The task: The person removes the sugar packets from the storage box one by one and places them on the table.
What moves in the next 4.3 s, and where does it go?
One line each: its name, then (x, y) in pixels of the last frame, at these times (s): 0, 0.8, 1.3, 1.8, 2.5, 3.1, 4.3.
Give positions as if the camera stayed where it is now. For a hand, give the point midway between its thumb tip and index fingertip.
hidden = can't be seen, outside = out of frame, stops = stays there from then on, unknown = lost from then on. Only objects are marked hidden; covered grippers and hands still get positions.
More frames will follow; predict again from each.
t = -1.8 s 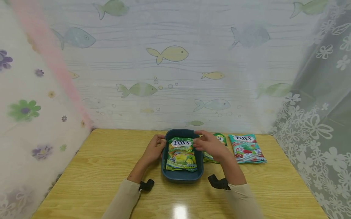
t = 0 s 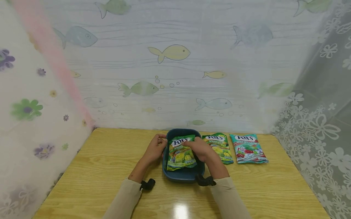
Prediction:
green Fox's candy packet: (182, 152) (181, 150) (183, 148) (193, 148) (210, 153) (219, 164) hidden
right hand: (189, 139) (189, 141) (193, 139) (200, 138) (223, 138) (226, 148) unknown

